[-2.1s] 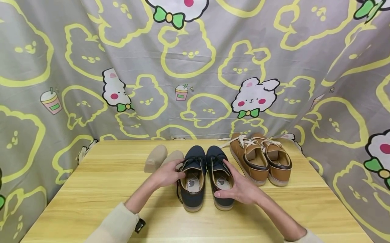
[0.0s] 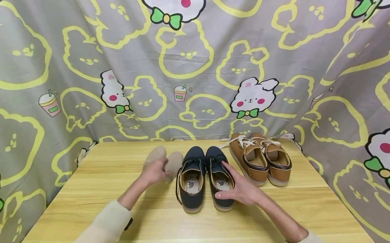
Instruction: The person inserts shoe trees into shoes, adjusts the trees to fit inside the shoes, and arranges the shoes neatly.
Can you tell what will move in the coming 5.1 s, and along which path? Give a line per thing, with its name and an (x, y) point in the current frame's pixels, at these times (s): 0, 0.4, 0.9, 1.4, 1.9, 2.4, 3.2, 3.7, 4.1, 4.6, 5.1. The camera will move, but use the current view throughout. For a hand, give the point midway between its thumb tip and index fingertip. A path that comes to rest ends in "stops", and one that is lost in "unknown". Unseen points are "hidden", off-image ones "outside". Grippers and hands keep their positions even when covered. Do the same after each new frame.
beige shoe tree: (174, 163) (173, 164) (172, 163) (172, 154) (193, 156) (209, 168) (210, 179) (215, 180) (218, 180) (220, 177) (220, 176)
left hand: (169, 169) (169, 169) (165, 164) (165, 154) (184, 155) (199, 168) (202, 175) (208, 176) (215, 175) (218, 172) (220, 172)

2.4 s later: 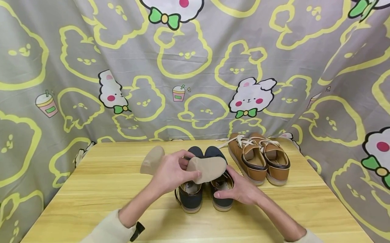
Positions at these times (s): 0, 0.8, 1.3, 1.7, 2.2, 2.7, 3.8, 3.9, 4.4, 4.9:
beige shoe tree: (208, 168) (209, 178) (214, 180) (217, 180) (219, 176) (219, 176) (222, 178) (223, 177) stops
left hand: (198, 168) (201, 175) (207, 175) (214, 174) (217, 172) (219, 172) (227, 177) stops

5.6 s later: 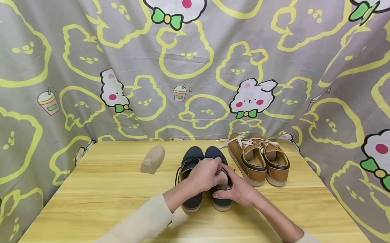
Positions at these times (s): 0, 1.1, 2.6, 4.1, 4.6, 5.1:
left hand: (222, 175) (219, 173) (217, 170) (220, 163) stops

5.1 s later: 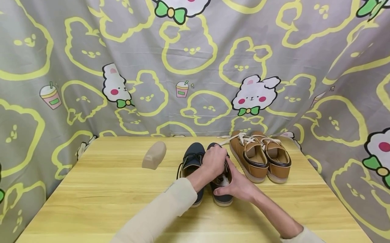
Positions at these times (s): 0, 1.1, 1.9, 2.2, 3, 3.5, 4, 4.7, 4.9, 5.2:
left hand: (224, 159) (220, 155) (215, 162) (216, 162) (217, 162) (214, 160) (194, 150) (175, 152) (167, 149) (153, 145)
right hand: (221, 173) (222, 172) (222, 173) (222, 173) (221, 173) (221, 173) (222, 172) (207, 166) (206, 165) (209, 167)

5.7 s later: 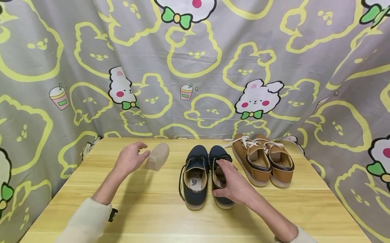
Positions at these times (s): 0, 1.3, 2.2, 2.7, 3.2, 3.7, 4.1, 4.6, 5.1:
beige shoe tree: (157, 157) (159, 155) (159, 155) (160, 152) (165, 150) (165, 149) (166, 147) (173, 148) (178, 150)
left hand: (147, 149) (152, 163) (150, 159) (150, 156) (155, 155) (155, 154) (156, 152) (161, 153) (165, 153)

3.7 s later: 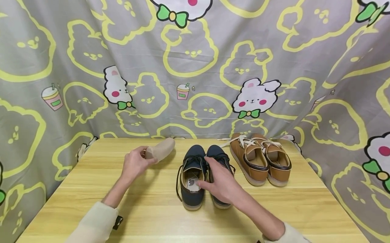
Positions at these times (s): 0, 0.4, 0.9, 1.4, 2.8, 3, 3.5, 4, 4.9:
beige shoe tree: (161, 150) (162, 148) (168, 148) (173, 151) (181, 179) (184, 178) (186, 177) (190, 177) (192, 178)
left hand: (152, 155) (153, 153) (157, 153) (161, 154) (170, 175) (174, 174) (180, 176) (187, 182) (190, 174)
right hand: (202, 170) (193, 175) (194, 178) stops

